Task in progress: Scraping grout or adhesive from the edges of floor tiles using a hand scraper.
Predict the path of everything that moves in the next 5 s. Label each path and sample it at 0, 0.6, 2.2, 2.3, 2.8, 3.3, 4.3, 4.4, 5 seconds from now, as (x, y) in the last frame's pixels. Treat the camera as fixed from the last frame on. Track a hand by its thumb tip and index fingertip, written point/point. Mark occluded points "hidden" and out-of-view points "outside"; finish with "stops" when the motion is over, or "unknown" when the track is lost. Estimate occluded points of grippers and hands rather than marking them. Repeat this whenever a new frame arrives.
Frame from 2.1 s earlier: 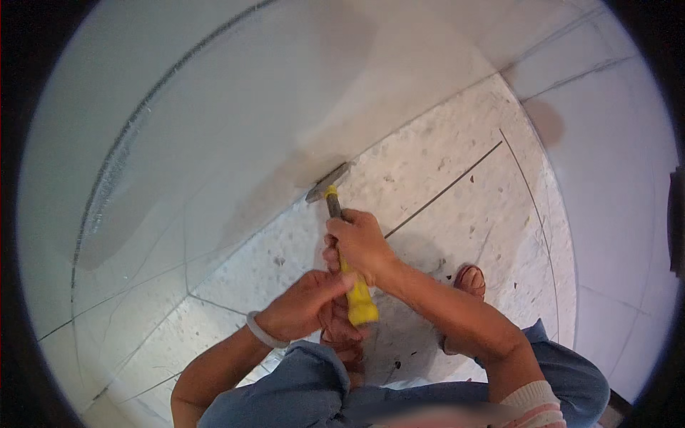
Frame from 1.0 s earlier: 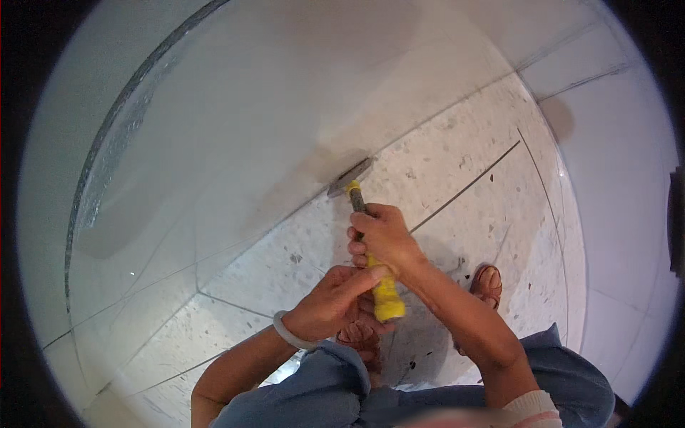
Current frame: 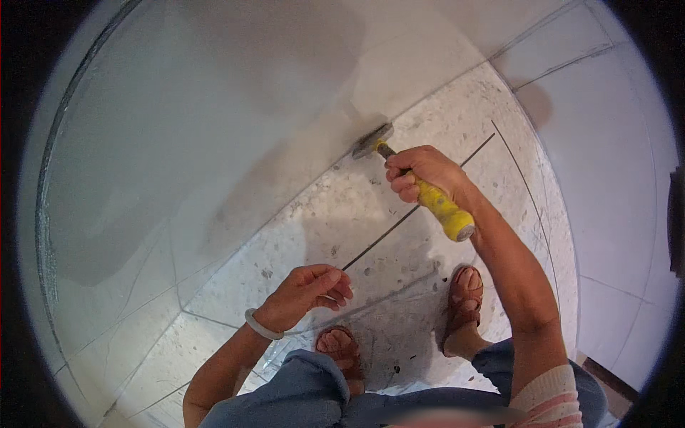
yellow-handled hand scraper: (408, 178) (447, 156) (348, 241) (366, 226) (408, 190) (454, 149) (489, 114) (489, 112) (501, 100)
left hand: (335, 272)/(348, 283) (328, 282)/(337, 291) (324, 294)/(332, 300) (324, 296)/(332, 303) (321, 288)/(329, 296) (303, 281)/(311, 289) (187, 104)/outside (169, 118)/outside (165, 108)/outside
right hand: (389, 160)/(396, 168) (430, 139)/(439, 147) (329, 225)/(332, 232) (346, 213)/(347, 220) (388, 180)/(390, 185) (436, 137)/(440, 143) (472, 107)/(473, 110) (472, 104)/(475, 108) (486, 93)/(487, 96)

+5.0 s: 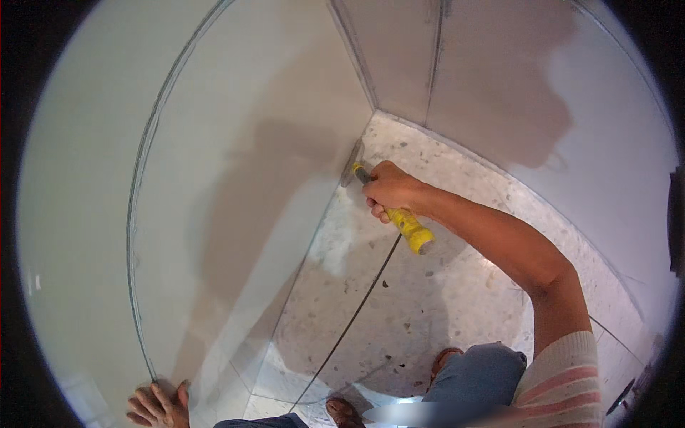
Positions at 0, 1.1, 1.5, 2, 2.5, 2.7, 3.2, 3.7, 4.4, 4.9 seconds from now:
yellow-handled hand scraper: (381, 196) (421, 224) (431, 240) stops
right hand: (365, 192)/(368, 194) (410, 221)/(417, 228) (408, 206)/(416, 201) (365, 132)/(368, 133) (369, 130)/(372, 134) (370, 125)/(369, 126) (347, 291)/(360, 294) (292, 336)/(290, 324) (340, 324)/(337, 316) (405, 275)/(404, 263)

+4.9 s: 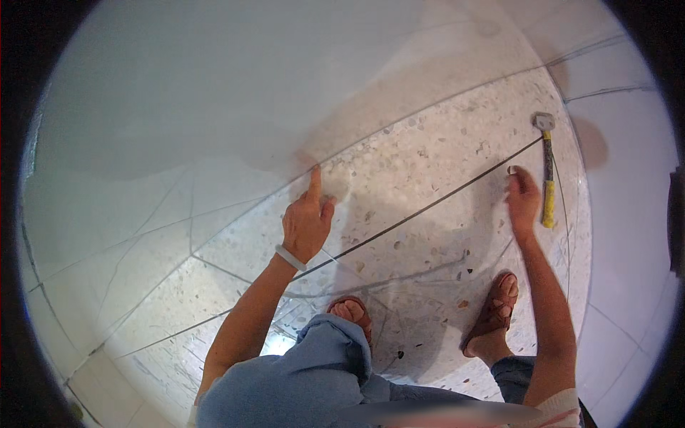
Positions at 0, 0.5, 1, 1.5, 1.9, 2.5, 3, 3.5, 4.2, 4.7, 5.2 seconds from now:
yellow-handled hand scraper: (548, 166) (549, 165) (504, 185) (433, 228) (397, 219) (408, 209) (528, 140) (544, 114) (552, 114) stops
left hand: (329, 202)/(313, 166) (327, 203)/(313, 168) (328, 204)/(314, 171) (329, 200)/(313, 166) (329, 201)/(317, 168) (329, 202)/(317, 166) (334, 229)/(342, 204) (500, 140)/(509, 129) (541, 109)/(554, 106) (543, 107)/(547, 107) (542, 108)/(546, 107)
right hand: (510, 179)/(510, 169) (545, 168)/(551, 164) (502, 196)/(503, 189) (437, 245)/(439, 231) (399, 232)/(405, 219) (407, 221)/(414, 199) (523, 145)/(526, 136) (542, 120)/(542, 115) (544, 117)/(544, 113) (554, 139)/(557, 133) (552, 140)/(555, 135)

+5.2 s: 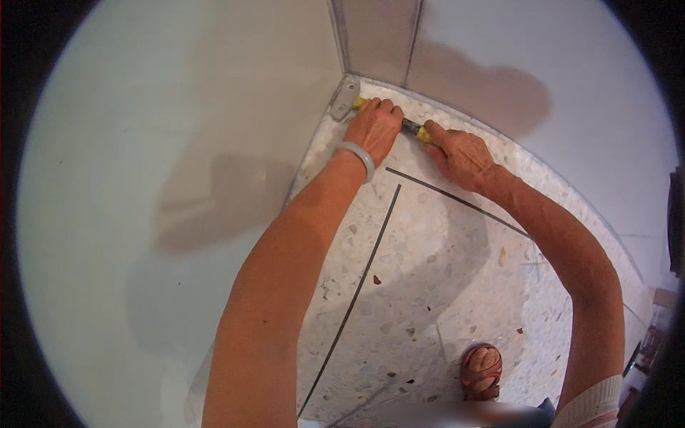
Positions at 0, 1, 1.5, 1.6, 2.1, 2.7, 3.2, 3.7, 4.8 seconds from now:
yellow-handled hand scraper: (402, 124) (401, 125) (396, 143) (392, 157) (370, 212) (354, 246) (348, 250) (340, 270) (314, 331)
left hand: (386, 123)/(392, 113) (394, 129)/(394, 120) (389, 148)/(388, 141) (388, 161)/(388, 153) (361, 214)/(363, 209) (339, 248)/(345, 244) (339, 253)/(343, 247) (331, 274)/(335, 265) (302, 336)/(309, 326)
right hand: (430, 147)/(432, 134) (433, 153)/(430, 135) (428, 170)/(426, 149) (429, 181)/(427, 161) (410, 236)/(408, 216) (389, 270)/(392, 253) (389, 271)/(389, 257) (375, 291)/(378, 274) (354, 352)/(351, 339)

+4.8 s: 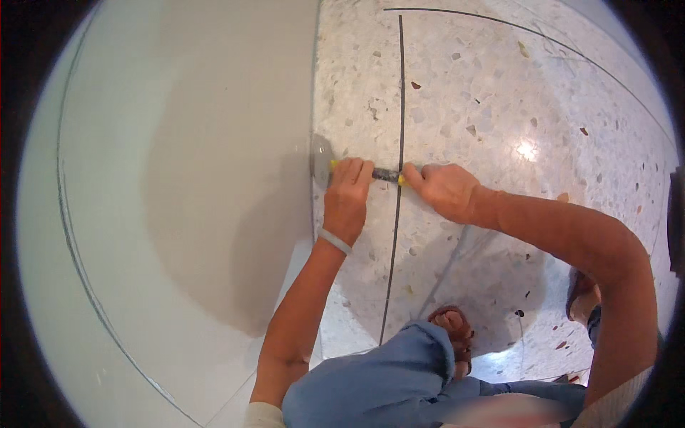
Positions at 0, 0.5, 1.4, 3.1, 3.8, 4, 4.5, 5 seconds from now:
yellow-handled hand scraper: (378, 173) (380, 203) (380, 124) (443, 144) (454, 147) (456, 147) stops
thin gray strip of grout: hidden hidden hidden hidden hidden hidden (328, 96) (368, 38)
left hand: (367, 183)/(371, 167) (370, 212)/(371, 196) (369, 132)/(373, 117) (313, 132)/(315, 135) (313, 125)/(314, 128) (319, 123)/(319, 124) (334, 113)/(333, 111) (346, 111)/(339, 103)
right hand: (427, 189)/(418, 174) (424, 215)/(415, 199) (418, 141)/(416, 127) (488, 176)/(486, 151) (498, 178)/(498, 154) (497, 176)/(497, 151) (326, 82)/(333, 93) (373, 38)/(372, 41)

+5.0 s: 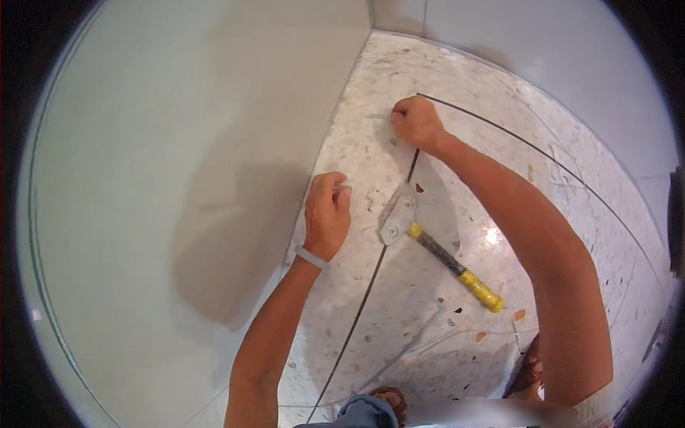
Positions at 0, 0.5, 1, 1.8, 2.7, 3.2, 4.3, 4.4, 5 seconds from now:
yellow-handled hand scraper: (441, 256) (441, 256) (447, 256) (384, 211) (380, 229) (372, 239) (356, 284) (353, 292) (342, 319)
thin gray strip of grout: (393, 117) (459, 122) stops
left hand: (346, 188)/(343, 177) (356, 187)/(336, 156) (334, 243)/(318, 220) (381, 205)/(379, 198) (379, 225)/(377, 217) (370, 240)/(369, 231) (357, 289)/(356, 279) (352, 296)/(352, 287) (341, 324)/(340, 316)
right hand: (397, 118)/(395, 119) (394, 138)/(393, 127) (456, 280)/(462, 262) (398, 222)/(394, 212) (396, 245)/(389, 227) (387, 258)/(383, 242) (379, 303)/(370, 288) (374, 311)/(366, 296) (356, 337)/(350, 323)

